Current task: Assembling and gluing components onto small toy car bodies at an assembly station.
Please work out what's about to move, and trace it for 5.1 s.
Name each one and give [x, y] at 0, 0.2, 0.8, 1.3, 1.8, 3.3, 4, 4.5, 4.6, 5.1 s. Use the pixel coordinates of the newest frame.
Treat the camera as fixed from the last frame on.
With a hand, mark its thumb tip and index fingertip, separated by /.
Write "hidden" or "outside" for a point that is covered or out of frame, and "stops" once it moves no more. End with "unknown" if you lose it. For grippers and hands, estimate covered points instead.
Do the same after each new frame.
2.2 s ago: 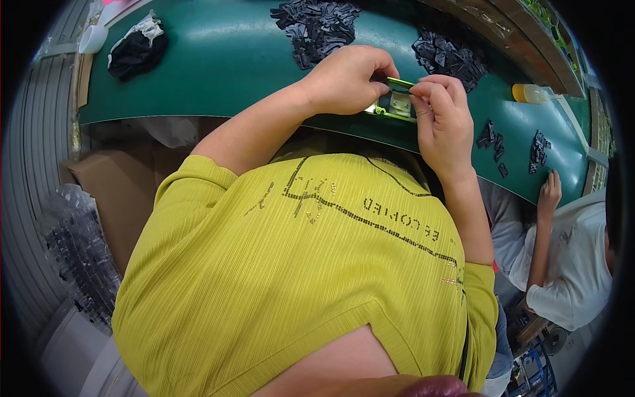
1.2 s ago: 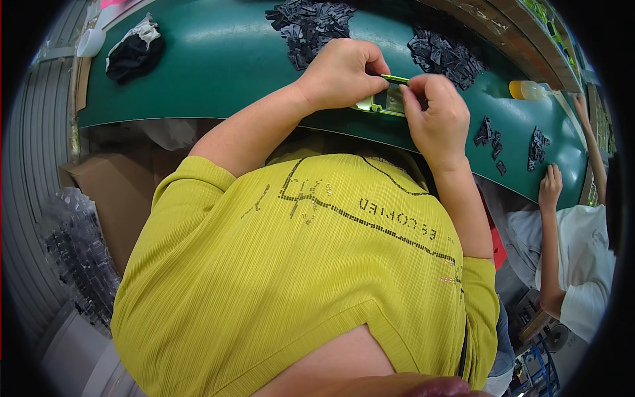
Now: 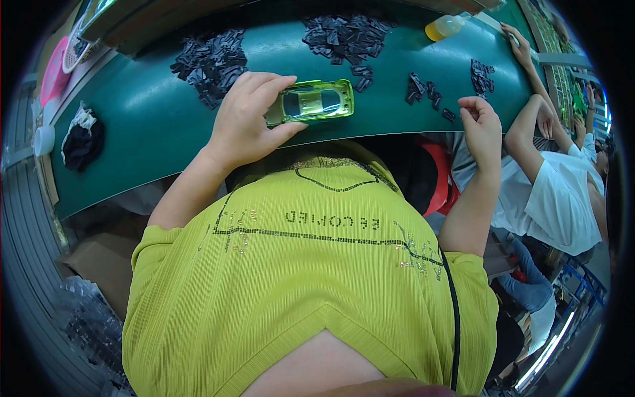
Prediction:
small black plastic part: [449, 115] [448, 113] [426, 103] [317, 98] [335, 89] hidden hidden hidden hidden hidden
right hand: [461, 110]/[462, 102] [450, 119]/[454, 110] [430, 113]/[425, 93] [337, 99]/[333, 91] [359, 93]/[361, 82] [374, 88]/[390, 89] [460, 89]/[460, 92] [491, 84]/[494, 87] [487, 84]/[490, 87] [488, 73]/[492, 78]

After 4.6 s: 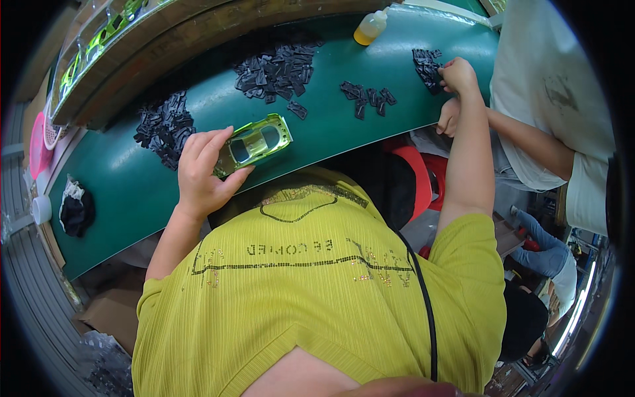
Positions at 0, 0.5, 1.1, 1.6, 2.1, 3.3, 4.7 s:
left hand: [242, 166]/[232, 130] [246, 164]/[235, 129] [251, 162]/[243, 128] [252, 161]/[245, 125] [243, 167]/[236, 131] [240, 167]/[233, 131] unknown
right hand: [441, 68]/[445, 71] [435, 58]/[441, 61] [266, 149]/[258, 146] [270, 149]/[262, 149] [427, 82]/[428, 79] [412, 97]/[413, 98] [434, 68]/[435, 60]

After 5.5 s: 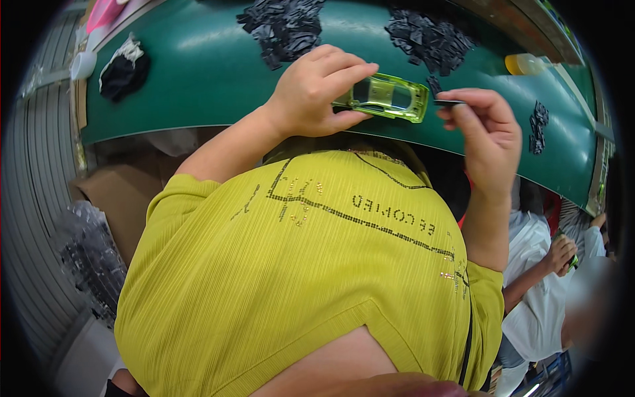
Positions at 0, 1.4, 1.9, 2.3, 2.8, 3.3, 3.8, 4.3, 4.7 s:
green toy car body: [382, 96] [383, 99] [385, 97] [386, 96] [382, 102] [390, 98] [394, 82] [393, 132] [397, 145]
small black plastic part: [447, 102] [430, 88] [549, 159] hidden hidden hidden hidden hidden hidden
left hand: [358, 106]/[375, 68] [360, 109]/[385, 76] unknown
right hand: [462, 106]/[458, 94] [442, 94]/[439, 78] [549, 156]/[552, 159] [542, 141]/[540, 144] [393, 124]/[393, 114] [410, 117]/[411, 99] [432, 96]/[435, 75] [420, 100]/[422, 91] [424, 110]/[426, 101]

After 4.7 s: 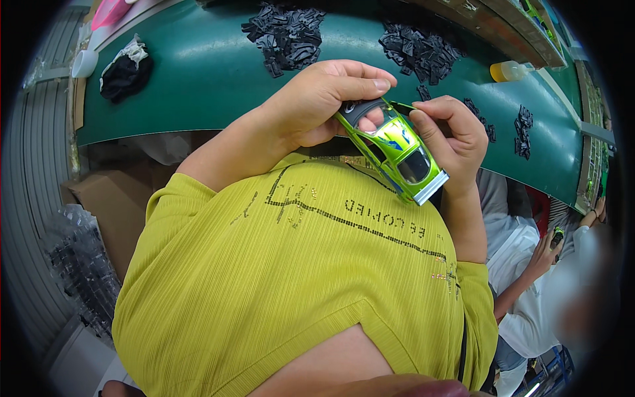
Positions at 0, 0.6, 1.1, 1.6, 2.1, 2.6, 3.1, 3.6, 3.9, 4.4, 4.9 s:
green toy car body: [391, 147] [394, 84] [396, 69] [394, 73] [396, 68] [395, 67] [391, 69] [386, 62] [383, 54] [382, 49] outside
left hand: [382, 81]/[392, 85] [367, 54]/[378, 59] [373, 40]/[361, 42] [376, 46]/[357, 45] [366, 31]/[360, 39] [366, 34]/[364, 45] [366, 41]/[353, 47] [359, 27]/[348, 31] [367, 18]/[365, 13] [366, 79]/[374, 12] [311, 13]/outside
right hand: [415, 114]/[417, 107] [458, 82]/[454, 76] [389, 110]/[395, 87] [386, 107]/[393, 99] [379, 110]/[387, 100] [384, 106]/[391, 107] [378, 99]/[383, 95] [381, 96]/[429, 35] [383, 92]/[417, 22] [392, 77]/[404, 13] outside

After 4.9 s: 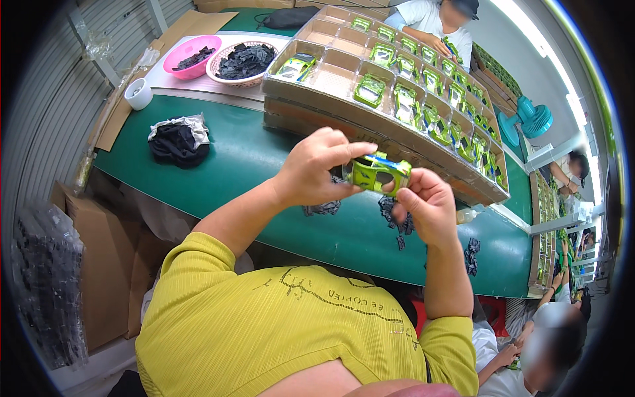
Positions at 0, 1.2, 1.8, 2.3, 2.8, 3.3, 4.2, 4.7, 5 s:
stack of cardboard trays of car bodies: [397, 94] [396, 100] [407, 101] [425, 116] [443, 128] [451, 133] [446, 115] stops
left hand: [354, 185]/[372, 145] [260, 66]/[275, 70] [264, 65]/[276, 67] [312, 74]/[318, 80] [344, 90]/[347, 98] [366, 91]/[362, 102] [349, 94]/[340, 79] unknown
right hand: [401, 190]/[398, 178] [523, 172]/[519, 171] [503, 186]/[489, 173] [521, 201]/[511, 189] [528, 210]/[519, 200] [531, 214]/[516, 213] [409, 247]/[409, 260] [398, 249]/[401, 262] unknown

